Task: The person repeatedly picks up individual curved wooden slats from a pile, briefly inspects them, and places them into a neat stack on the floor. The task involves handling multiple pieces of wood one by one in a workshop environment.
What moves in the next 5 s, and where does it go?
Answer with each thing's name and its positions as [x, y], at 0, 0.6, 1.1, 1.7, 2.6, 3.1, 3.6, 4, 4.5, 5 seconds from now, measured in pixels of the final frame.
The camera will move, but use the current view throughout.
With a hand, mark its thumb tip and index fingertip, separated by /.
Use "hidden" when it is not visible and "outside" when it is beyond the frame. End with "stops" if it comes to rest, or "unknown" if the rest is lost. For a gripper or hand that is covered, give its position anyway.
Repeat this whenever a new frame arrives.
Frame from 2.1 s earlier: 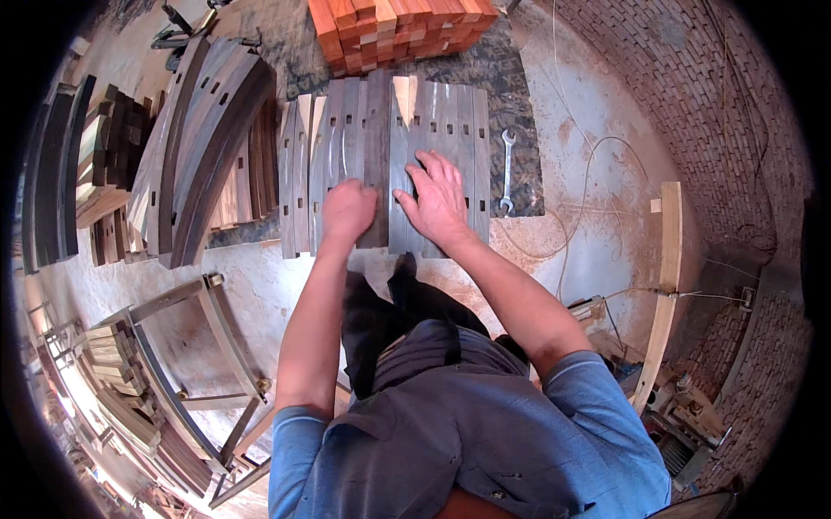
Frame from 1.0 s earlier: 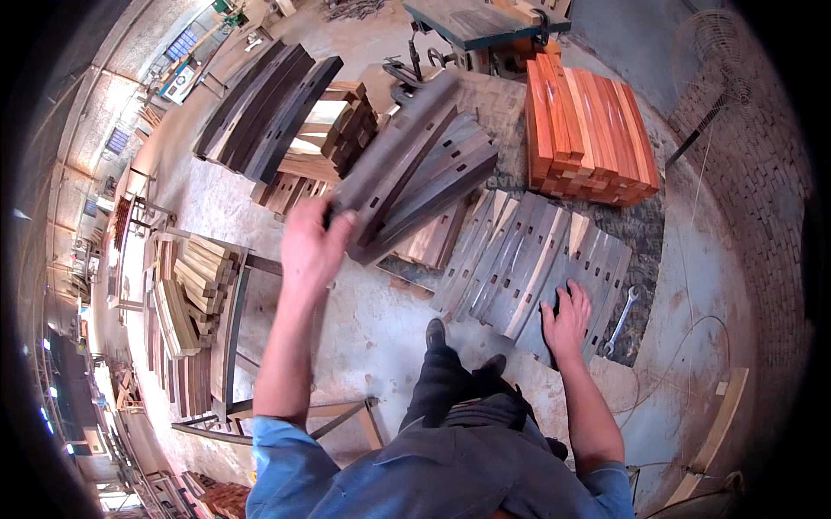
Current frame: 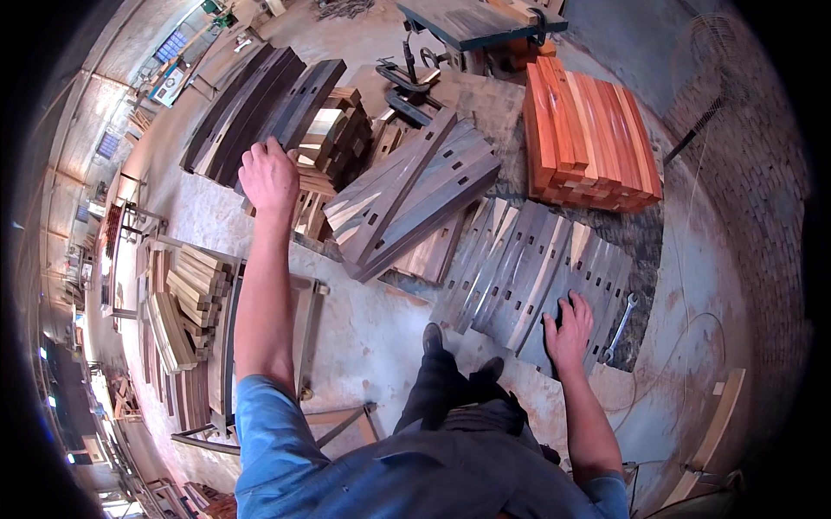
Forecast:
dark brown curved slat: [305, 112] [299, 129] stops
grey slat with wide pale tip: [561, 292] [561, 292] [551, 288] [540, 288] [341, 117] [324, 116] [311, 135] stops
grey slat with narrow pale tip: hidden [566, 292] [566, 292] [566, 292] [566, 292] [566, 292] [566, 292] [560, 298] [559, 295] [546, 302]
left hand: [291, 151]/[275, 151] [522, 362]/[516, 334] [509, 344]/[507, 340] [503, 327]/[505, 335] [318, 192]/[298, 179] [300, 170]/[285, 158] [407, 249]/[404, 225] [529, 364]/[523, 341] [528, 360]/[516, 344] [508, 365]/[497, 351]
right hand: [549, 319]/[564, 302] [557, 315]/[568, 301] [555, 316]/[566, 304] [555, 316]/[566, 305] [561, 317]/[570, 307] [563, 318]/[571, 307] [558, 316]/[567, 306] [566, 325]/[579, 313] [566, 325]/[578, 314] [550, 308]/[537, 306]

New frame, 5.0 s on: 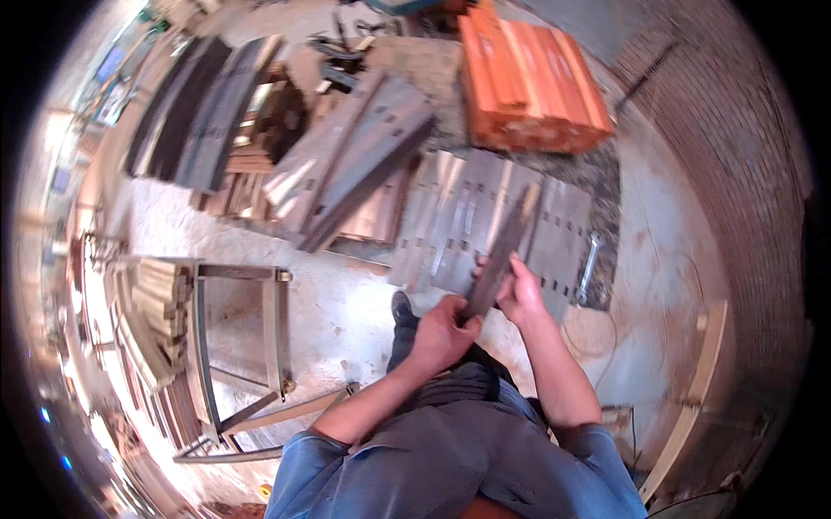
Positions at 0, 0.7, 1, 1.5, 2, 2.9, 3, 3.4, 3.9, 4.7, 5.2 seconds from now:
grey slat with narrow pale tip: [503, 249] [299, 121] [283, 108] [265, 117] [255, 115] [244, 115] stops
grey slat with pale side: hidden hidden hidden hidden hidden hidden hidden [513, 237] [529, 248] [507, 250] [459, 236]
left hand: [473, 319]/[459, 307] [265, 246]/[254, 222] [212, 210]/[179, 203] [202, 192]/[184, 180] [199, 184]/[200, 173] [206, 240]/[213, 230] [230, 268]/[236, 256] [457, 319]/[457, 297] [503, 313]/[494, 296] [484, 307]/[489, 306] [434, 292]/[444, 291]
right hand: [508, 255]/[494, 254] [287, 115]/[290, 118] [270, 99]/[279, 99] [256, 114]/[273, 105] [253, 119]/[267, 118] [374, 96]/[389, 86] [482, 111]/[488, 106] [567, 278]/[560, 279] [573, 306]/[566, 306] [502, 264]/[495, 252] [465, 256]/[457, 239]

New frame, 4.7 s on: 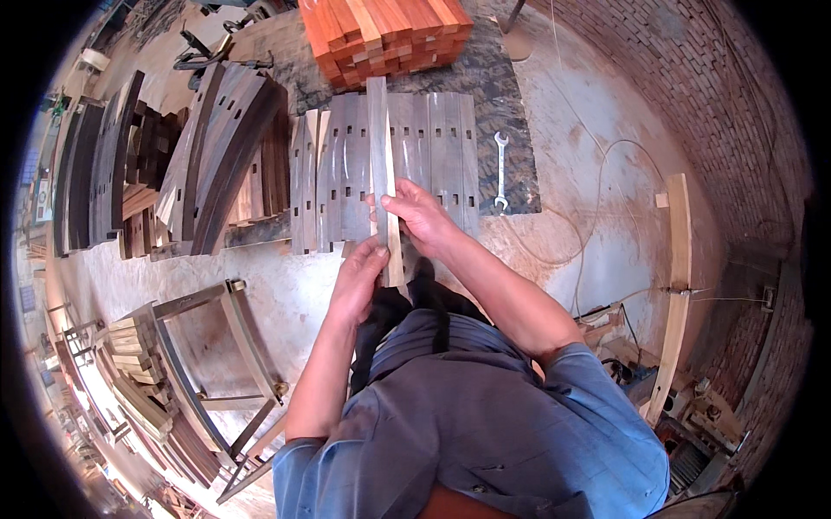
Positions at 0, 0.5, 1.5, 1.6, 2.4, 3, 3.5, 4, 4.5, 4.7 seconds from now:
grey slat with pale side: [383, 179] [326, 182] [355, 189] [342, 186] [295, 178] [291, 188] stops
dark purplish curved slat: hidden hidden hidden hidden [341, 170] [339, 169] [324, 216] [247, 176] [85, 147] [99, 140]
left hand: [379, 246]/[390, 243] [324, 247]/[337, 243] [357, 263]/[336, 237] [343, 258]/[323, 237] [306, 230]/[289, 220] [343, 245]/[332, 221] [327, 299]/[316, 266] [262, 273]/[243, 253] [85, 207]/[76, 209] [95, 182]/[87, 191]
right hand: [383, 196]/[377, 186] [334, 200]/[329, 186] [356, 210]/[353, 199] [363, 209]/[365, 197] [409, 235]/[404, 234] [412, 244]/[407, 245] [330, 217]/[326, 215] [274, 249]/[261, 216] [373, 216]/[369, 206] [397, 218]/[392, 212]

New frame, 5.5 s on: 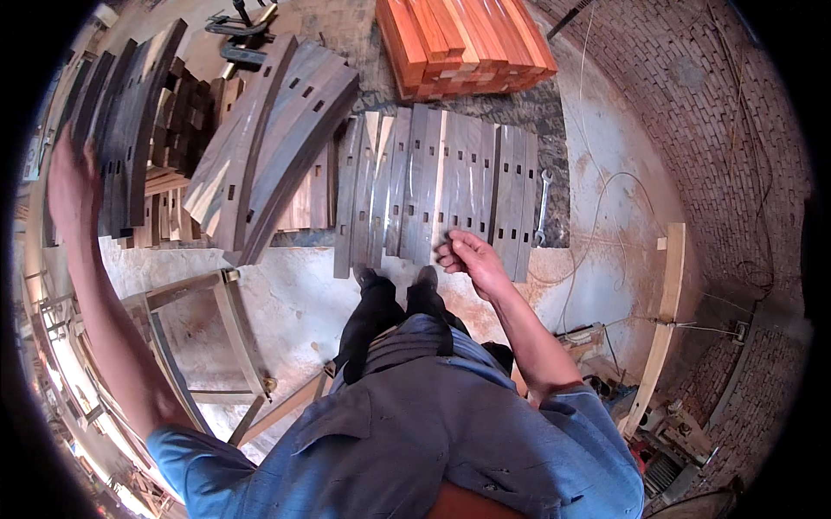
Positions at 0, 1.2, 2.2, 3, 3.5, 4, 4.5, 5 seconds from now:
dark purplish curved slat: [104, 117] [101, 139] stops
grey-brown curved slat: [380, 192] [394, 195] [382, 269] [411, 218] [408, 219] [399, 226] [370, 192] [363, 188]
left hand: [93, 140]/[83, 126] [388, 271]/[396, 269] [382, 368]/[368, 357] [349, 314]/[323, 298] [347, 312]/[322, 297] [378, 318]/[363, 300] [377, 277]/[352, 262] [368, 272]/[345, 246]
right hand: [456, 242]/[449, 237] [455, 275]/[448, 270] [379, 274]/[373, 262] [433, 226]/[392, 194] [423, 221]/[393, 199] [388, 229]/[393, 233] [367, 200]/[377, 193] [363, 210]/[372, 200]

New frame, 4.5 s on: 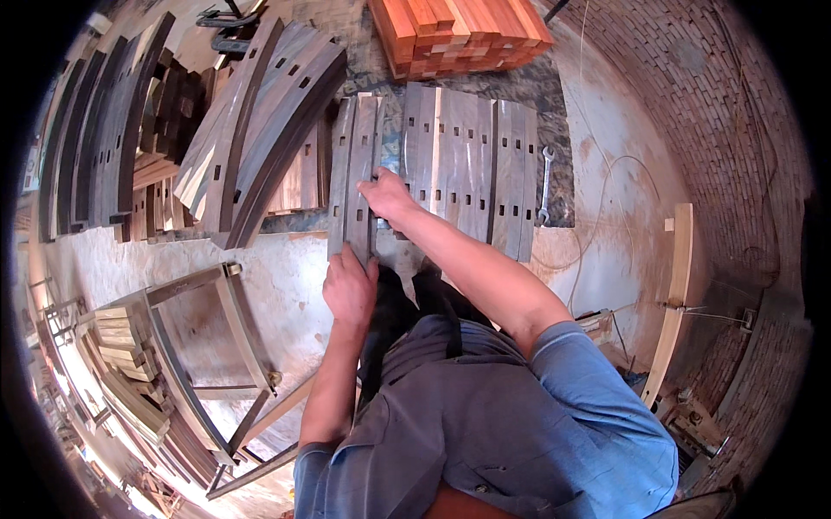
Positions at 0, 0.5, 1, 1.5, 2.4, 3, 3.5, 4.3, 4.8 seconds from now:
dark grey curved slat: [412, 143] [412, 143] [412, 143] [422, 170] [444, 189] [446, 192] [472, 188] [490, 208] [466, 172]
left hand: [373, 262]/[346, 248] [363, 257]/[338, 232] [405, 237]/[391, 227] [405, 237]/[386, 240] [422, 291]/[409, 271] [417, 294]/[403, 264] [412, 291]/[420, 270] [392, 276]/[441, 275] [411, 272]/[386, 243]
right hand: [359, 184]/[370, 177] [354, 192]/[364, 183] [463, 197]/[454, 198] [444, 207]/[438, 209] [435, 164]/[406, 163] [435, 168]/[415, 159] [435, 170]/[420, 158] [462, 151]/[457, 168] [447, 178]/[426, 168]

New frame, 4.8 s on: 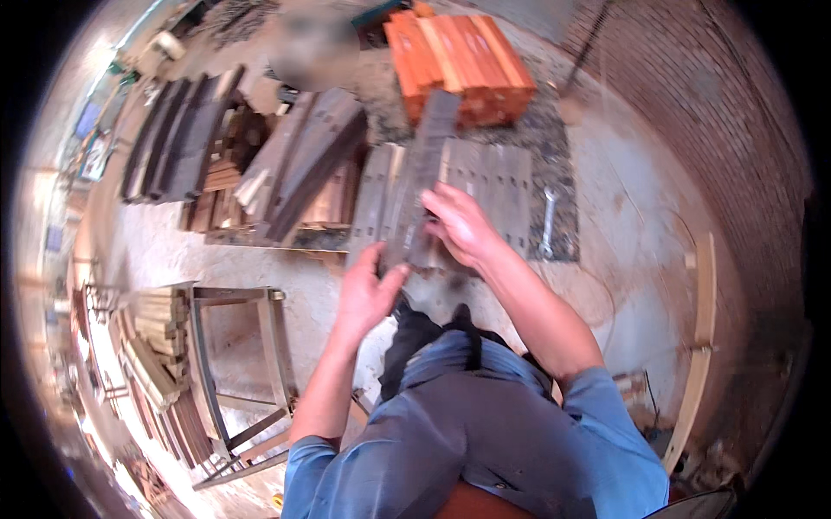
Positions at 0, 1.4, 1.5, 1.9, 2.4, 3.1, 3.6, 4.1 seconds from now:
dark grey curved slat: [422, 175] [191, 116] [194, 117] [185, 128] stops
brown slat with rough edge: [420, 196] [420, 196] [420, 196] [420, 196] [420, 196] [414, 219] [405, 234] [406, 244]
left hand: [400, 269]/[385, 247] [190, 147]/[170, 145] [189, 150]/[169, 144] [172, 154]/[159, 146] [412, 275]/[408, 270] [402, 284]/[403, 283] [396, 295]/[392, 286] [406, 307]/[386, 285]
right hand: [427, 192]/[416, 188] [489, 227]/[479, 228] [488, 226]/[479, 227] [499, 236]/[490, 236] [488, 247]/[480, 250] [487, 263]/[480, 264] [422, 254]/[418, 257] [412, 242]/[404, 248]

